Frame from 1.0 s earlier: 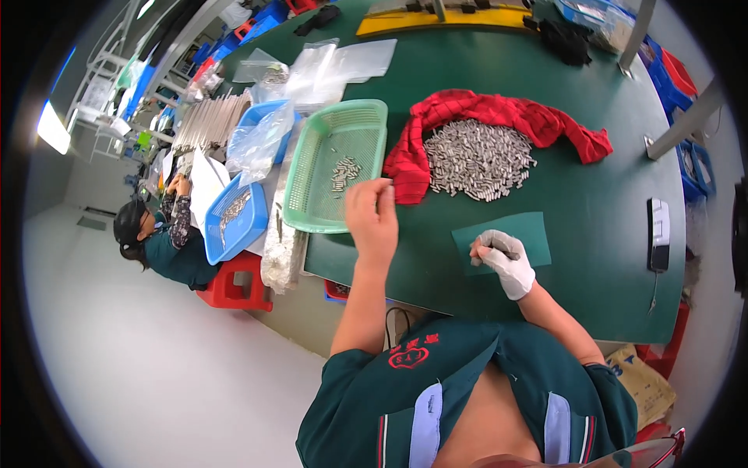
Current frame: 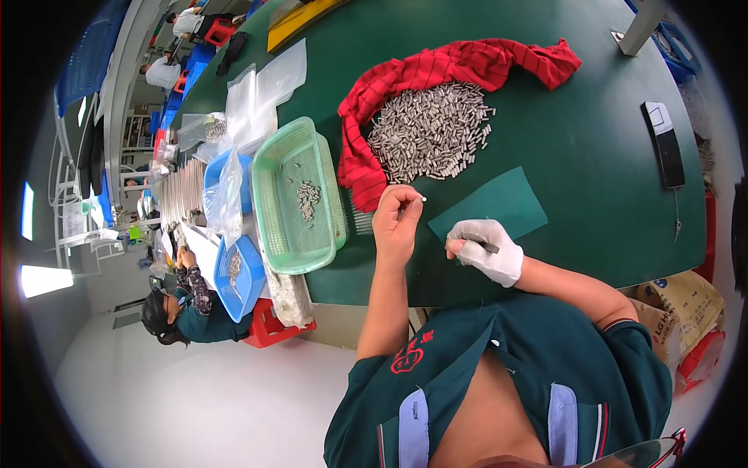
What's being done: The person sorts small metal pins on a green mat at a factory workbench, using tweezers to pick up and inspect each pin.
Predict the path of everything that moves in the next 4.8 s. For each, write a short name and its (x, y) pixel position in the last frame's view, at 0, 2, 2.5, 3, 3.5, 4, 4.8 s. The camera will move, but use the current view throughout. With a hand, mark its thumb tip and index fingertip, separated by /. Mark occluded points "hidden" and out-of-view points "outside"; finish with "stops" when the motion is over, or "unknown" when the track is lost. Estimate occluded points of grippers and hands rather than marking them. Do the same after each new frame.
metal tweezers: (484, 246) hidden hidden (494, 207) (488, 206) (475, 233) (480, 230)
small metal pin: (422, 199) (452, 237) (452, 237) (452, 235) (451, 234) (441, 240) hidden
left hand: (420, 200)/(417, 200) (446, 242)/(446, 240) (445, 242)/(446, 239) (450, 243)/(451, 239) (443, 238)/(441, 236) (437, 240)/(432, 239) (344, 208)/(339, 206)

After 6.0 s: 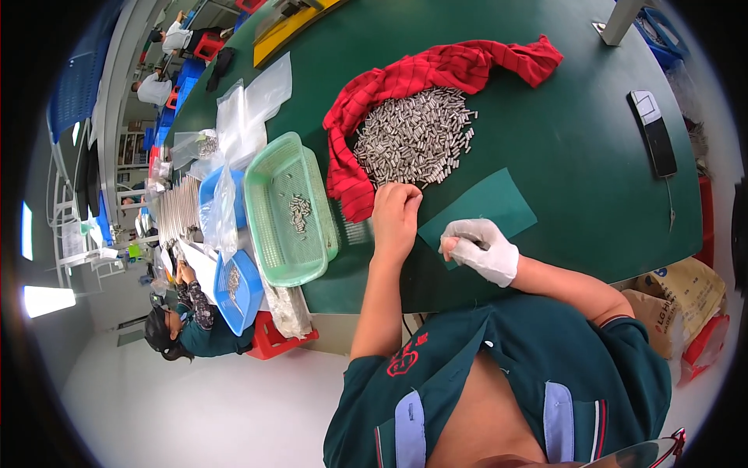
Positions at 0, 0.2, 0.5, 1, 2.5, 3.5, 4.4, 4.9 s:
metal tweezers: (475, 242) (477, 243) (478, 234) (490, 203) (473, 213) (464, 238) (472, 234) (475, 246)
small metal pin: hidden (422, 211) (425, 219) (447, 242) hidden (432, 244) hidden hidden
left hand: (416, 200)/(414, 194) (415, 208)/(415, 203) (418, 217)/(419, 211) (442, 247)/(442, 235) (440, 249)/(439, 249) (426, 247)/(422, 245) (356, 213)/(352, 212) (427, 191)/(422, 187)
right hand: (444, 242)/(445, 255) (444, 240)/(445, 254) (451, 227)/(452, 247) (467, 182)/(467, 217) (445, 197)/(452, 229) (439, 247)/(439, 246) (447, 239)/(448, 245) (443, 249)/(445, 259)

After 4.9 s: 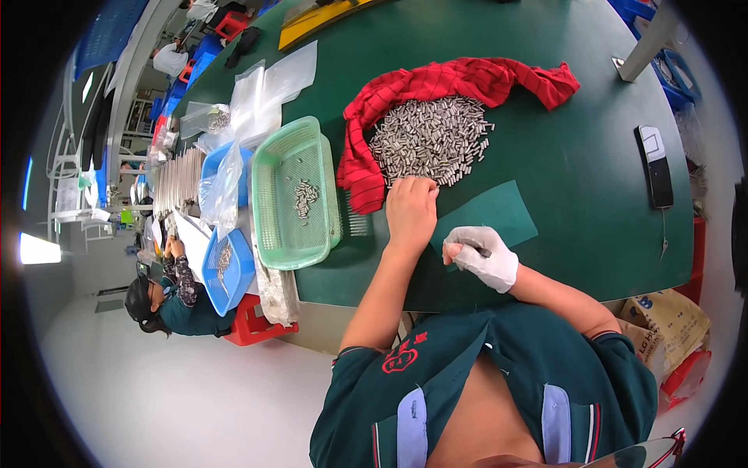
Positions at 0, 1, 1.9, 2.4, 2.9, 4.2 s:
metal tweezers: (478, 249) (491, 225) hidden hidden hidden (485, 205)
small metal pin: hidden (433, 227) (449, 244) (448, 245) hidden (453, 239)
left hand: (435, 193)/(431, 189) (429, 227)/(427, 224) (444, 250)/(443, 247) (442, 250)/(441, 247) unknown
right hand: (448, 248)/(448, 259) (468, 210)/(464, 236) (483, 182)/(479, 221) unknown

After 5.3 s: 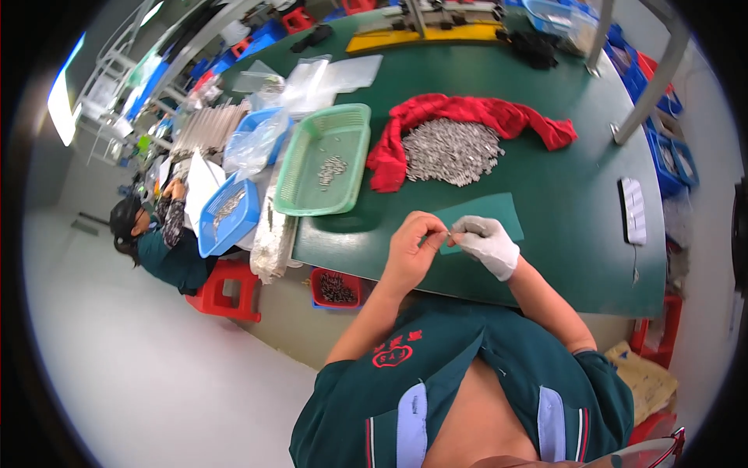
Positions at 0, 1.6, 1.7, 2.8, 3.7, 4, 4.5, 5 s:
metal tweezers: (475, 234) (501, 227) (501, 227) (498, 224) hidden hidden hidden hidden
small metal pin: hidden (419, 192) (420, 193) hidden (455, 238) (455, 238) (454, 239) hidden
left hand: (441, 233)/(439, 231) (416, 196)/(414, 192) (418, 197)/(416, 194) (441, 233)/(442, 227) (448, 243)/(449, 237) stops
right hand: (454, 236)/(452, 239) (479, 217)/(476, 231) (479, 218)/(476, 231) (478, 215)/(474, 226) (492, 184)/(487, 211) unknown

